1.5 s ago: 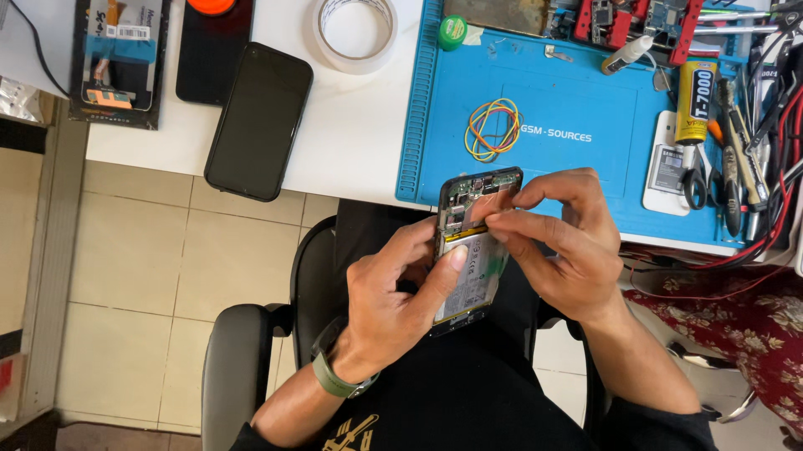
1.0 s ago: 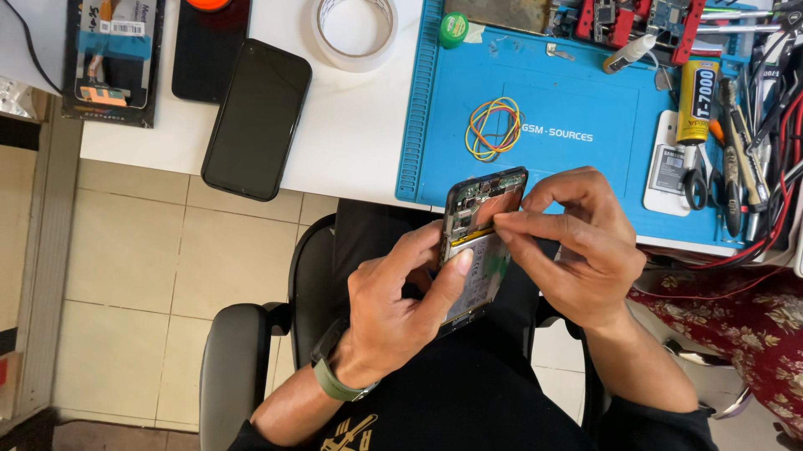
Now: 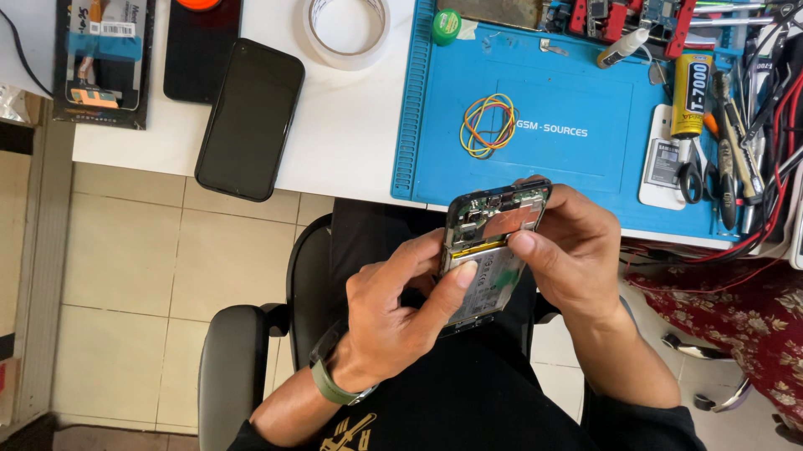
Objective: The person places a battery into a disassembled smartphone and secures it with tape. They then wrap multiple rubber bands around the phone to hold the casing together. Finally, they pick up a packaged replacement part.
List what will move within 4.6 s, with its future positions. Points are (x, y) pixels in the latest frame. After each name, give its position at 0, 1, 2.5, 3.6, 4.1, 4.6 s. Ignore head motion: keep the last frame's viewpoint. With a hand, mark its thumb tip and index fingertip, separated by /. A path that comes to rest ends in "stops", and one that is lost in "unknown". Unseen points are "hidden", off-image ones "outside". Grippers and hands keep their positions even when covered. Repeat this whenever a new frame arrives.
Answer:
smartphone with open back and Meetoo screen film: (487, 254) (488, 248) (374, 235) (455, 231) (479, 302) (521, 282)
orange rubber band: (487, 127) (487, 127) (509, 129) (577, 240) (612, 224) (609, 223)
left hand: (465, 279)/(457, 243) (465, 270)/(458, 233) (403, 255)/(368, 209) (315, 171)/(424, 183) (498, 309)/(524, 284) (529, 303)/(532, 250)
right hand: (517, 245)/(517, 221) (508, 234)/(504, 223) (542, 120)/(543, 119) (546, 301)/(559, 273) (544, 327)/(611, 240) (582, 309)/(600, 240)

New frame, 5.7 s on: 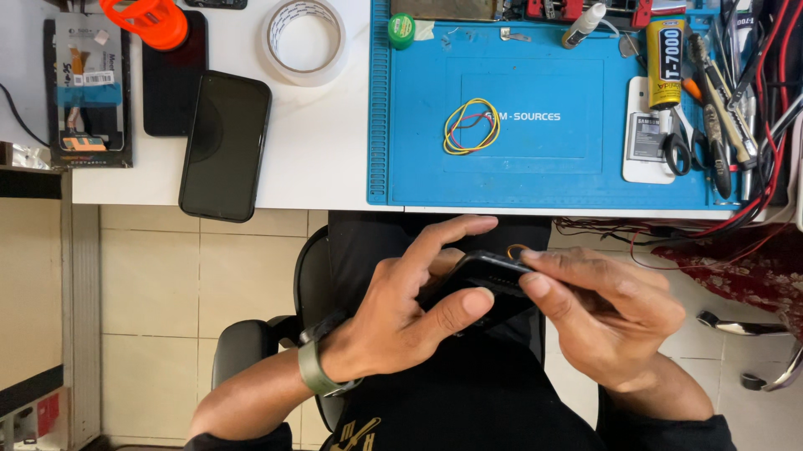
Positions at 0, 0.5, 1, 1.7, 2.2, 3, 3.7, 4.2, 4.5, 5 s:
smartphone with open back and Meetoo screen film: (483, 288) (479, 324) (418, 252) (449, 309) (450, 280) (471, 278) (480, 288) (454, 280) (394, 264) (315, 229)
orange rubber band: (517, 253) (512, 243) (466, 271) (492, 315) (483, 288) (487, 257) (496, 262) (467, 240) (392, 209) (281, 181)
yellow rubber band: (473, 127) (473, 127) (473, 127) (473, 127) (473, 127) (473, 127) (473, 127) (473, 127) (473, 127) (496, 112)
left hand: (485, 303)/(488, 227) (482, 291)/(498, 265) (395, 221)/(386, 213) (435, 274)/(432, 247) (431, 258)/(421, 242) (455, 266)/(443, 242) (465, 267)/(470, 216) (438, 252)/(423, 237) (382, 254)/(362, 237) (307, 239)/(310, 204)
right hand: (527, 284)/(542, 261) (554, 294)/(493, 229) (562, 289)/(556, 315) (592, 325)/(598, 336) (560, 409)/(576, 397) (530, 297)/(575, 254) (572, 298)/(531, 254) (569, 236)/(540, 182) (480, 145)/(477, 137) (529, 109)/(534, 108)

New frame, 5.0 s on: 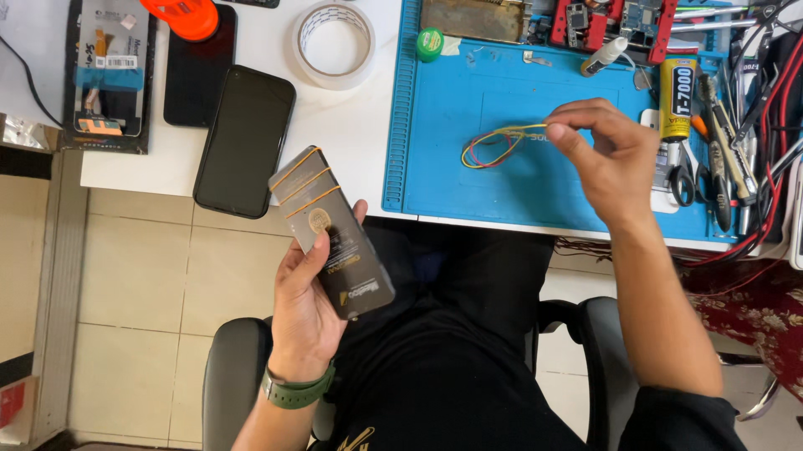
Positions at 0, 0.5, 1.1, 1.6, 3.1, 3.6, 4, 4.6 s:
smartphone with open back and Meetoo screen film: (331, 233) (416, 215) (422, 256) (356, 220) (438, 214) (473, 233) (508, 289) (440, 209)
orange rubber band: (302, 183) (410, 164) (417, 234) (346, 172) (444, 161) (495, 188) (548, 261) (452, 143)
pink rubber band: (489, 152) (489, 152) (489, 152) (489, 152) (539, 112) (549, 167) (490, 217) (476, 257)
yellow rubber band: (517, 134) (533, 154) hidden hidden (541, 149) stops
left hand: (325, 243)/(327, 208) (407, 231)/(409, 201) (423, 272)/(426, 251) (354, 229)/(343, 205) (422, 221)/(406, 169) (457, 242)/(446, 164) (496, 291)/(474, 261) (416, 197)/(395, 204)
right hand: (549, 134)/(554, 133) (559, 161)/(546, 131) (474, 282)/(466, 268) (479, 176)/(482, 168) (555, 95)/(560, 90) (563, 148)/(565, 139) (508, 208)/(481, 188) (550, 292)/(550, 308)

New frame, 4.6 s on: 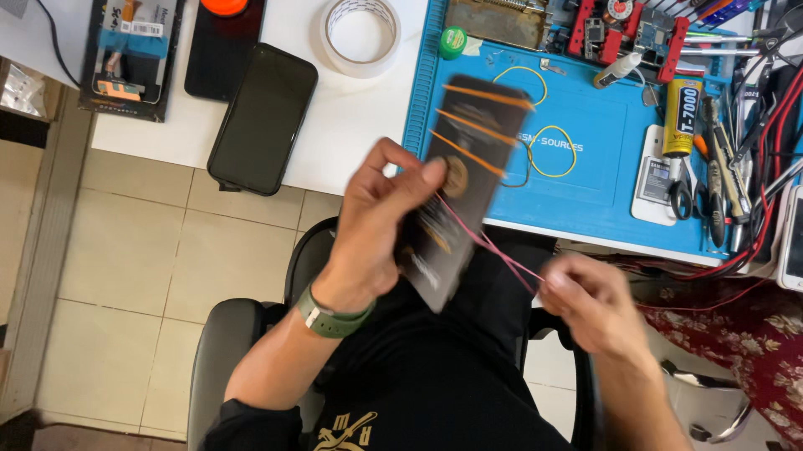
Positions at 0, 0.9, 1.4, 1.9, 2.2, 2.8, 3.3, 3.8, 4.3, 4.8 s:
smartphone with open back and Meetoo screen film: (459, 190) (539, 225) (499, 257) (465, 253) (449, 236) (482, 281) (445, 228) (484, 332) (466, 254) (456, 279)
orange rubber band: (477, 127) (560, 186) (470, 242) (442, 296) (440, 290) (442, 331) (417, 282) (439, 362) (429, 303) (413, 311)
pink rubber band: (487, 244) (526, 239) (498, 257) (456, 271) (444, 258) (463, 309) (436, 253) (484, 345) (445, 281) (437, 296)
dark brown rubber band: (511, 163) (511, 163) (511, 163) (511, 163) (511, 163) (497, 193) (501, 251) (540, 290) (505, 270) (522, 234)
left hand: (438, 177)/(416, 184) (498, 238)/(485, 224) (503, 270)/(477, 216) (453, 253)/(455, 237) (434, 220)/(438, 216) (491, 260)/(492, 203) (441, 205)/(427, 197) (503, 309)/(483, 305) (455, 227)/(449, 211) (466, 254)/(463, 212)
right hand: (553, 285)/(552, 302) (547, 279)/(580, 240) (528, 272)/(535, 242) (541, 156)/(537, 139) (516, 144)/(526, 144) (556, 206)/(510, 183) (544, 309)/(543, 270) (573, 286)/(564, 294) (553, 305)/(542, 327) (526, 196)/(525, 216)

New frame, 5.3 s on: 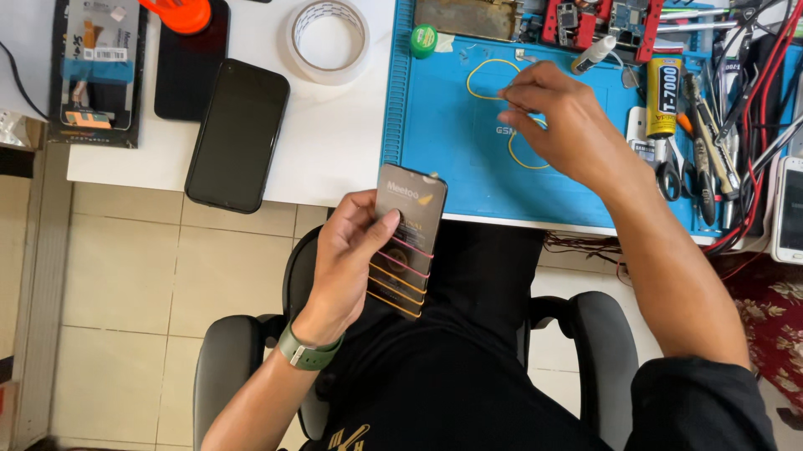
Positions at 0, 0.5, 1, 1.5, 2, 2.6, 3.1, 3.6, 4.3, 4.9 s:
smartphone with open back and Meetoo screen film: (405, 239) (408, 220) (451, 234) (480, 273) (501, 334) (491, 317) (492, 296) (489, 284) (397, 253) (455, 270)
orange rubber band: (395, 292) (403, 276) (429, 296) (433, 327) (427, 366) (429, 354) (455, 330) (455, 337) (406, 314) (442, 329)
pink rubber band: (404, 257) (407, 241) (447, 258) (464, 298) (468, 359) (463, 345) (483, 312) (475, 310) (404, 269) (453, 289)
dark brown rubber band: (517, 113) (512, 128) stops
yellow rubber band: (531, 144) (531, 144) (534, 140) (475, 193) (497, 328) (494, 315) (514, 288) (502, 268) (395, 210) (463, 228)
yellow rubber band: (493, 79) (493, 79) (493, 79) (493, 79) (493, 79) (493, 79) (493, 79) (493, 79) (493, 79) (502, 154)
left hand: (393, 223)/(393, 207) (396, 204)/(387, 187) (439, 218)/(427, 189) (480, 255)/(474, 233) (493, 320)/(475, 290) (475, 303)/(473, 257) (494, 298)/(493, 268) (469, 273)/(468, 230) (370, 218)/(355, 183) (453, 216)/(446, 169)
right hand: (507, 126)/(502, 106) (532, 185)/(542, 173) (559, 133)/(569, 133) (531, 175)/(476, 167) (506, 282)/(520, 282) (550, 318)/(526, 315) (546, 294)/(560, 291) (557, 298)/(567, 273) (505, 93)/(508, 108) (525, 154)/(525, 139)

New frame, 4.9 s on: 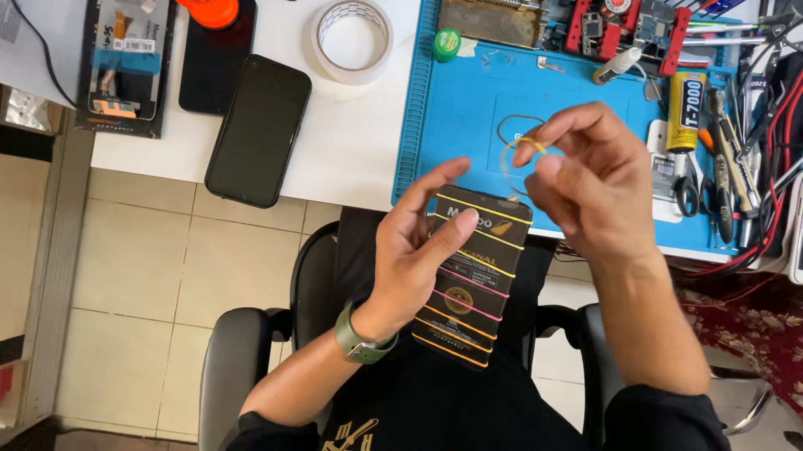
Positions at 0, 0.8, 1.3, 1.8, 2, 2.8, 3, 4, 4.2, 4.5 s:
smartphone with open back and Meetoo screen film: (469, 276) (449, 178) (410, 144) (490, 282) (513, 306) (455, 198) (456, 197) (444, 212) stops
orange rubber band: (454, 335) (477, 261) (460, 221) (486, 381) (493, 361) (501, 266) (494, 269) (457, 283) (461, 284) (464, 286)
pink rubber band: (467, 294) (460, 201) (431, 156) (495, 317) (520, 331) (489, 225) (486, 223) (450, 241) (455, 242) (457, 244)
yellow rubber band: (479, 234) (428, 124) (368, 87) (485, 201) (525, 278) (440, 160) (445, 159) (438, 172) (445, 175) (446, 177)
yellow rubber band: (523, 163) (467, 208) (441, 170) (479, 267) (514, 285) (465, 202) (468, 202) (451, 215) (455, 217) (458, 218)
left hand: (471, 222)/(465, 174) (404, 125)/(405, 98) (401, 87)/(348, 39) (521, 236)/(477, 159) (551, 298)/(527, 248) (478, 166)/(406, 141) (469, 169)/(417, 130) (377, 150)/(415, 148) (386, 156)/(411, 158) (387, 150)/(413, 151)
right hand: (547, 164)/(547, 149) (543, 336)/(574, 288) (512, 276)/(504, 269) (588, 262)/(604, 300) (625, 234)/(605, 239) (520, 282)/(538, 284) (514, 286)/(567, 251) (492, 281)/(504, 251) (477, 261)/(498, 236) (501, 261)/(503, 249)

